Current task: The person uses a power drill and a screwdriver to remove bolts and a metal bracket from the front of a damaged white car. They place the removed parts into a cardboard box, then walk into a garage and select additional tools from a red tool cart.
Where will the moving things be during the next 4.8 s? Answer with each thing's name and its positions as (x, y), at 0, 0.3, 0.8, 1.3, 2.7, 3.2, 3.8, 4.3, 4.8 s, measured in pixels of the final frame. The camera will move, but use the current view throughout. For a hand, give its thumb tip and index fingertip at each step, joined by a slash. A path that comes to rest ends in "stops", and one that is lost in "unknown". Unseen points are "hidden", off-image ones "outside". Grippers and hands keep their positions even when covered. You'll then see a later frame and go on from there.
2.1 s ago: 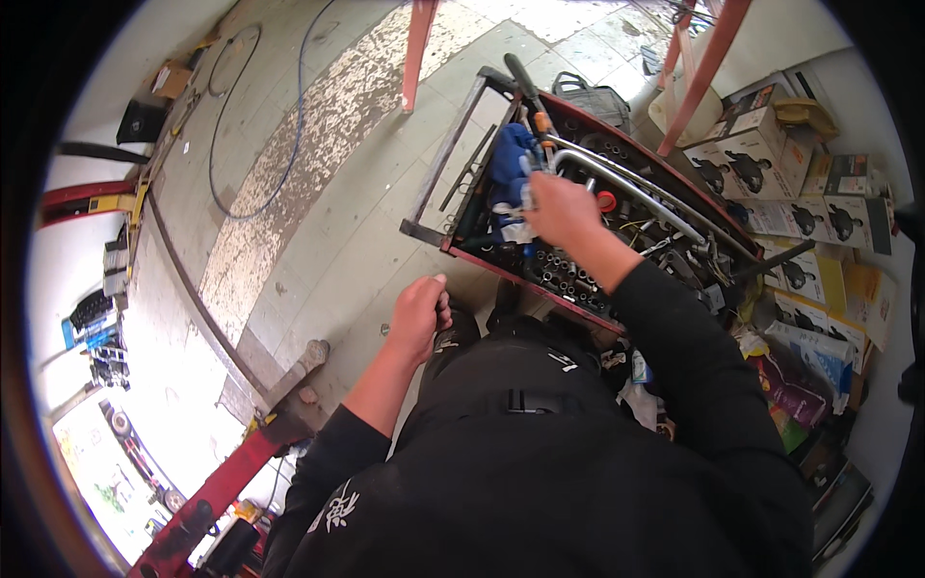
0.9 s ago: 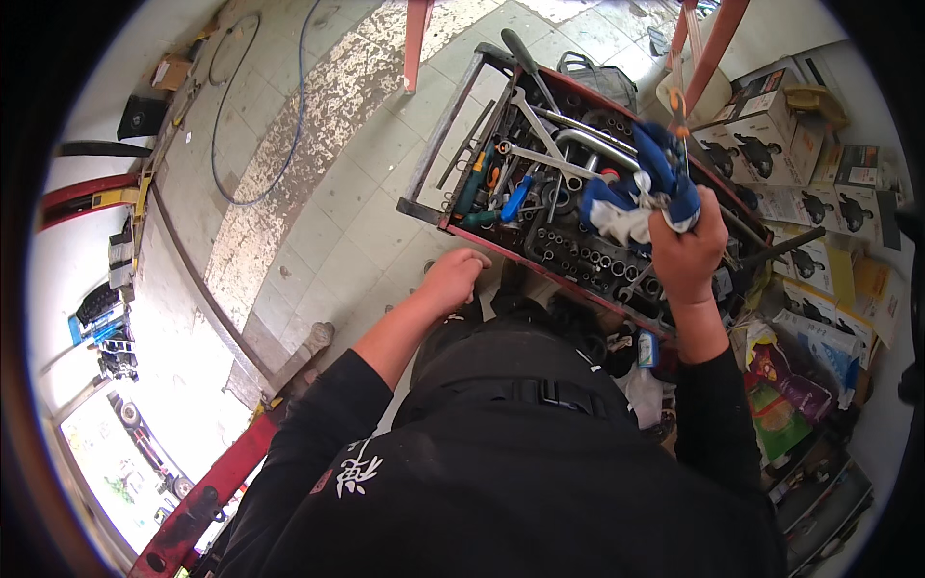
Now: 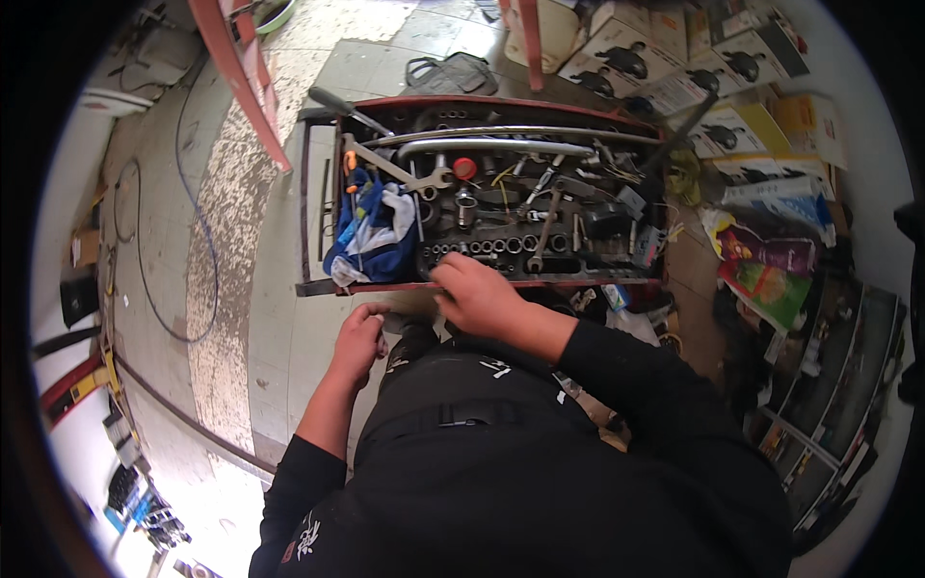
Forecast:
blue and white cloth: (373, 234) (373, 234) (373, 234) (373, 234) (382, 220) (327, 319) (324, 334) (326, 328) (374, 248)
orange and black screwdriver: (351, 166) (351, 166) (351, 166) (351, 166) (365, 183) (259, 289) (259, 315) (261, 310) (311, 214)
round black cap-shaped tool: (604, 221) (604, 221) (612, 202) (609, 189) stops
left hand: (379, 316)/(391, 309) (382, 309)/(392, 302) (393, 307)/(405, 302) (391, 313)/(402, 309) (392, 259)/(387, 225) (326, 351)/(324, 330) (328, 363)/(327, 346) (331, 356)/(331, 341) (364, 289)/(360, 258)
right hand: (444, 300)/(441, 284) (580, 268)/(584, 245) (611, 217)/(628, 201) (631, 242)/(654, 227) (472, 265)/(467, 241) (385, 228)/(371, 220) (398, 224)/(383, 223) (389, 230)/(388, 228) (408, 238)/(396, 211)

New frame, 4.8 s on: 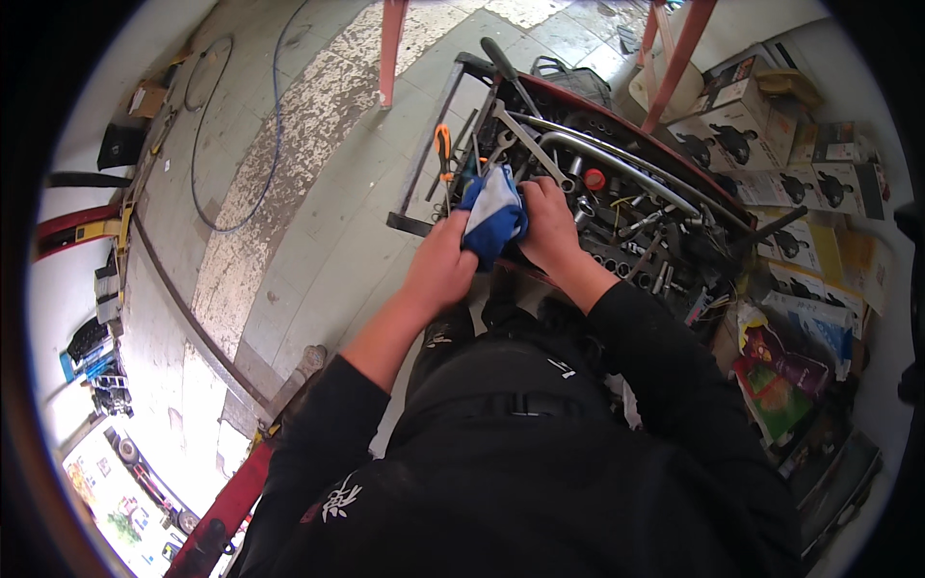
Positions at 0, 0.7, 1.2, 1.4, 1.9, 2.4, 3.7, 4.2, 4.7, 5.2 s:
blue and white cloth: (493, 212) (507, 196) (506, 197) (503, 191) (485, 189) (478, 184) stops
orange and black screwdriver: (444, 152) (488, 136) (490, 136) (489, 133) (489, 133) (489, 133) (489, 133) (489, 133) (489, 133) hidden
round black cap-shaped tool: (701, 252) (701, 252) (701, 252) (701, 252) (701, 252) (701, 252) (738, 230) (701, 245) (679, 241) hidden
small metal sockets: hidden hidden hidden hidden hidden (432, 303) hidden hidden (350, 344) (225, 343)
left hand: (464, 246)/(470, 215) (472, 194)/(474, 183) (462, 200)/(475, 165) (488, 234)/(515, 210) (469, 183)/(469, 167) (444, 268)/(458, 264) (449, 252)/(454, 285) (425, 274)/(428, 288) (335, 313)/(358, 316) (204, 321)/(220, 313)
right hand: (519, 217)/(519, 188) (559, 316)/(562, 301) (565, 315)/(569, 301) (567, 302)/(571, 289) (557, 304)/(562, 290) (582, 312)/(588, 299) (746, 241)/(749, 240) (709, 244)/(718, 234) (414, 306)/(406, 289) (224, 320)/(218, 307)

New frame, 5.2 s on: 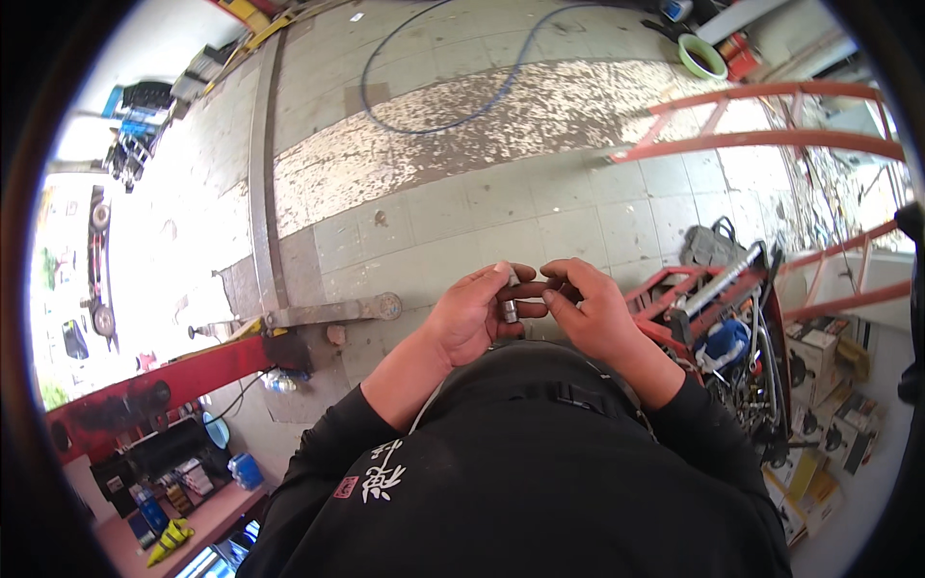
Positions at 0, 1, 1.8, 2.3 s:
small metal sockets: (510, 308) (252, 224) hidden hidden
left hand: (499, 262)/(527, 273) (239, 223)/(250, 218) (176, 241)/(183, 238) (244, 189)/(248, 192)
right hand: (548, 294)/(545, 271) (300, 148)/(297, 145) (221, 176)/(221, 182) (230, 219)/(236, 227)

